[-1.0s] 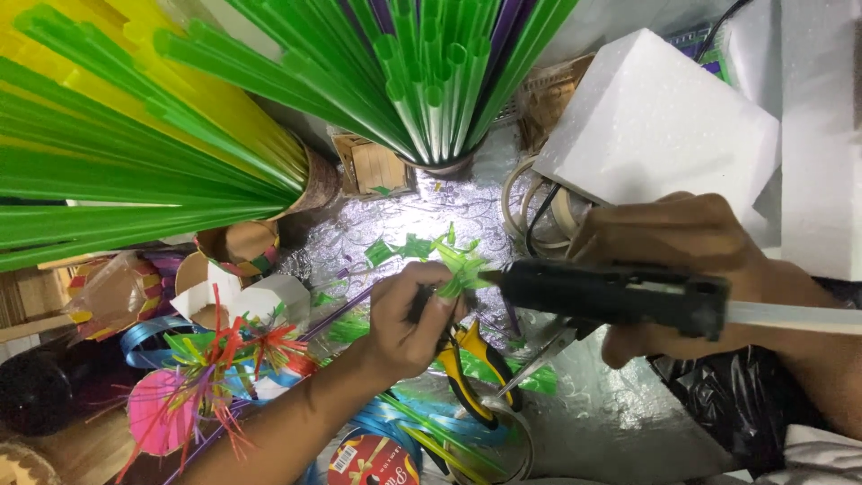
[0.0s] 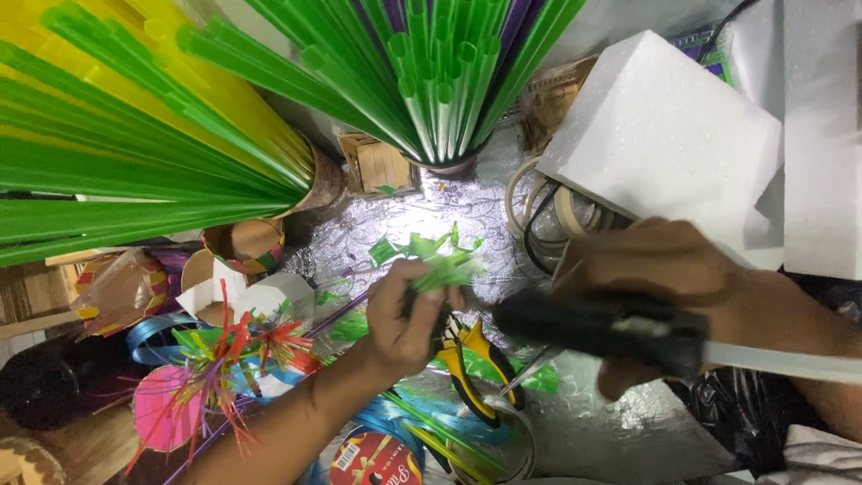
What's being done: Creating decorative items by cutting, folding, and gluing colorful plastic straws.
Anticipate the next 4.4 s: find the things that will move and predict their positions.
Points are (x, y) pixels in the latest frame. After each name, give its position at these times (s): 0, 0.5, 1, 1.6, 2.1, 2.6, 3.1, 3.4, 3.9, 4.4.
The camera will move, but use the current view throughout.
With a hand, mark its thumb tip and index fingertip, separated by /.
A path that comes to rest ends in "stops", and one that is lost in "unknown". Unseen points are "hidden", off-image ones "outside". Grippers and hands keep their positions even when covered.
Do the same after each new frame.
black hot glue gun: (609, 331) (437, 277) (390, 231) stops
green folded straw flower: (447, 268) (437, 462) (465, 384) (468, 296) (495, 307) (469, 293) (463, 286) (463, 287) (463, 287) (482, 294)
left hand: (438, 293)/(450, 289) (435, 459)/(464, 442) (455, 393)/(475, 391) (460, 319)/(474, 317) (478, 324)/(492, 314) (456, 316)/(470, 311) (454, 306)/(471, 309) (454, 307)/(471, 308) (455, 306)/(470, 305) (464, 314)/(467, 324)
right hand: (587, 380)/(571, 316) (480, 305)/(455, 253) (412, 266)/(410, 194) (540, 276)/(518, 246) (506, 290)/(500, 279) (700, 286)/(665, 286) (544, 306)/(511, 319) (534, 302)/(532, 312) (528, 325)/(541, 330) (548, 333)/(525, 318)

